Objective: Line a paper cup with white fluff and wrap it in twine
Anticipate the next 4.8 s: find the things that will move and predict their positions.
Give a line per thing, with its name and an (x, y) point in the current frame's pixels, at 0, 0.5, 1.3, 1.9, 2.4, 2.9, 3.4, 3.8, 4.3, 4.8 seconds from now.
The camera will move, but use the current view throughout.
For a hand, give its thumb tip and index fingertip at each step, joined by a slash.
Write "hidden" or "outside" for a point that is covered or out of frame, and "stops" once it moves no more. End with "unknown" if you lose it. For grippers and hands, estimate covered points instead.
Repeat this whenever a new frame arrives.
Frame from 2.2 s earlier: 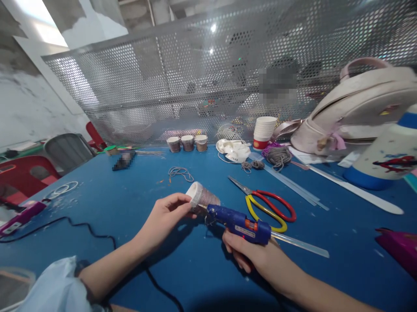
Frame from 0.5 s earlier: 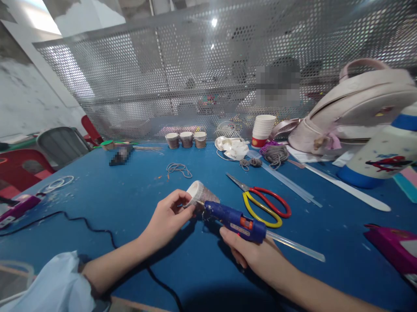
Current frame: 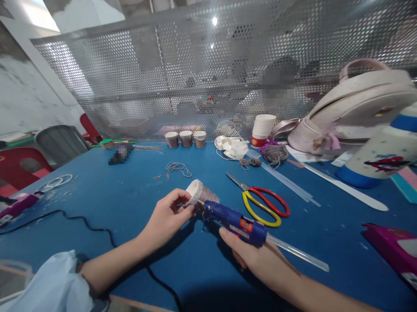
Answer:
twine-wrapped paper cup: (201, 195) (202, 196) (203, 197) (201, 199) (199, 207) (198, 209) (199, 197) (199, 196) (198, 196) (199, 205)
blue hot glue gun: (235, 224) (232, 229) (232, 233) (237, 232) (237, 233) (239, 233) (241, 233) (242, 233) (243, 232) (250, 231)
left hand: (195, 206)/(193, 204) (196, 207)/(194, 205) (196, 203)/(194, 205) (193, 198)/(191, 204) (187, 204)/(186, 206) (185, 210)/(189, 203) (189, 212)/(199, 194) (195, 217)/(201, 191) (198, 226)/(203, 199) (188, 221)/(196, 206)
right hand: (218, 228)/(226, 244) (219, 234)/(230, 246) (219, 237)/(233, 249) (222, 234)/(233, 247) (224, 237)/(237, 250) (225, 235)/(235, 249) (226, 236)/(238, 250) (227, 235)/(236, 249) (227, 234)/(235, 248) (230, 230)/(242, 245)

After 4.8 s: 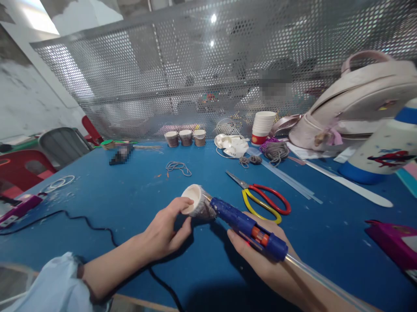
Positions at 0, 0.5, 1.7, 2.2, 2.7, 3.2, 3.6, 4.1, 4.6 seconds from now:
twine-wrapped paper cup: (198, 204) (196, 199) (195, 195) (190, 193) (189, 194) (187, 196) (186, 196) stops
blue hot glue gun: (248, 228) (245, 228) (246, 223) (242, 221) (237, 222) (236, 222) stops
left hand: (187, 219)/(195, 204) (188, 206)/(184, 200) (192, 212)/(186, 198) (177, 191)/(185, 193) (180, 192)/(187, 195) (183, 202)/(184, 203) (185, 195)/(181, 204) (187, 209)/(181, 211) (178, 199)/(180, 204)
right hand: (229, 228)/(240, 242) (227, 231)/(240, 244) (228, 226)/(239, 237) (227, 224)/(233, 235) (225, 224)/(226, 231) (224, 226)/(227, 234) (224, 229)/(226, 235) unknown

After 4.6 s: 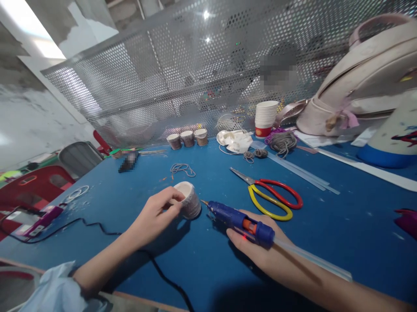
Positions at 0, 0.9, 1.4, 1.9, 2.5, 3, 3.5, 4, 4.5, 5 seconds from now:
twine-wrapped paper cup: (188, 200) (186, 203) (198, 208) (203, 209) (206, 204) (207, 200) (205, 202) (205, 198) (207, 199) (202, 200)
blue hot glue gun: (240, 224) (242, 227) (242, 231) (242, 227) (242, 229) (240, 231) (246, 223) (243, 228) (239, 234) (240, 234)
left hand: (181, 201)/(184, 206) (178, 198)/(183, 202) (190, 201)/(193, 204) (195, 202)/(198, 203) (196, 205)/(197, 206) (197, 206)/(196, 206) (196, 206)/(195, 207) (195, 207)/(194, 206) (195, 203)/(196, 207) (189, 202)/(188, 206)
right hand: (228, 230)/(230, 235) (228, 232)/(237, 240) (228, 237)/(241, 246) (226, 232)/(228, 240) (225, 235)/(231, 244) (225, 238)/(235, 248) (226, 229)/(238, 239) (226, 234)/(238, 245) (224, 239)/(242, 251) (225, 242)/(240, 251)

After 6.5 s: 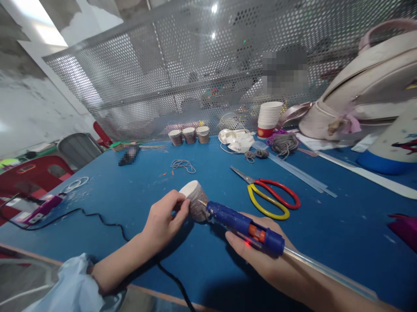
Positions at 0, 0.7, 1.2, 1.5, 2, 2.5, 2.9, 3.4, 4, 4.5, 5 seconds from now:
twine-wrapped paper cup: (195, 201) (193, 201) (194, 204) (194, 206) (194, 205) (194, 206) (196, 206) (188, 214) (195, 202) (172, 174) (164, 167)
blue hot glue gun: (244, 228) (245, 228) (244, 229) (245, 227) (246, 226) (246, 225) (247, 223) (252, 193) (244, 186) (212, 158) (212, 168)
left hand: (186, 202)/(187, 208) (186, 210)/(187, 206) (187, 203)/(185, 210) (187, 210)/(186, 213) (185, 203)/(180, 217) (193, 211)/(185, 216) (197, 210)/(184, 218) (185, 207)/(183, 195) (187, 223)/(193, 191) (173, 186)/(164, 175) (167, 178)/(155, 171)
right hand: (229, 231)/(232, 242) (227, 232)/(233, 242) (226, 234)/(231, 240) (226, 232)/(234, 241) (227, 232)/(234, 241) (228, 228)/(233, 239) (228, 227)/(241, 239) (234, 200)/(239, 217) (227, 192)/(231, 195) (203, 165)/(207, 160) unknown

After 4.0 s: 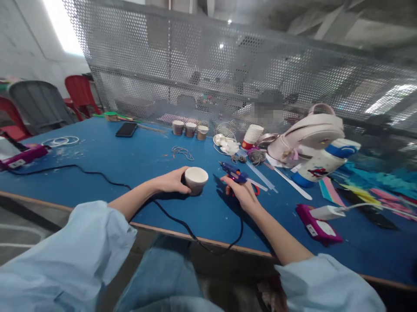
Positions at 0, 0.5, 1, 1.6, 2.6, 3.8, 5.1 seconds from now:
twine-wrapped paper cup: (195, 180) (178, 155) (171, 148) (177, 146) (177, 151) stops
blue hot glue gun: (234, 174) (205, 151) (192, 147) (172, 141) stops
left hand: (190, 192)/(196, 171) (180, 164)/(172, 154) (174, 157)/(164, 149) (174, 157)/(167, 147) (148, 143)/(145, 147) (175, 164)/(170, 177) (152, 155)/(149, 159)
right hand: (222, 176)/(222, 179) (203, 155)/(205, 152) unknown

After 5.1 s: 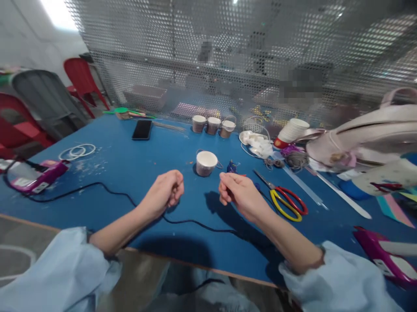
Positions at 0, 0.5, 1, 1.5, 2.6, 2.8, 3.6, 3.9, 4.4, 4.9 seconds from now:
left hand: (184, 178)/(182, 184) (134, 142)/(128, 149) (127, 142)/(128, 142) (121, 139)/(118, 142) (121, 137)/(124, 140) (120, 138)/(120, 148) (110, 139)/(116, 138) (100, 136)/(96, 127) unknown
right hand: (217, 172)/(222, 190) (132, 140)/(133, 141) (113, 139)/(114, 138) (115, 140)/(107, 141) (118, 141)/(114, 141) (112, 148)/(112, 142) (107, 149)/(101, 146) (99, 140)/(99, 136) (76, 117)/(63, 116) (120, 127)/(123, 123)

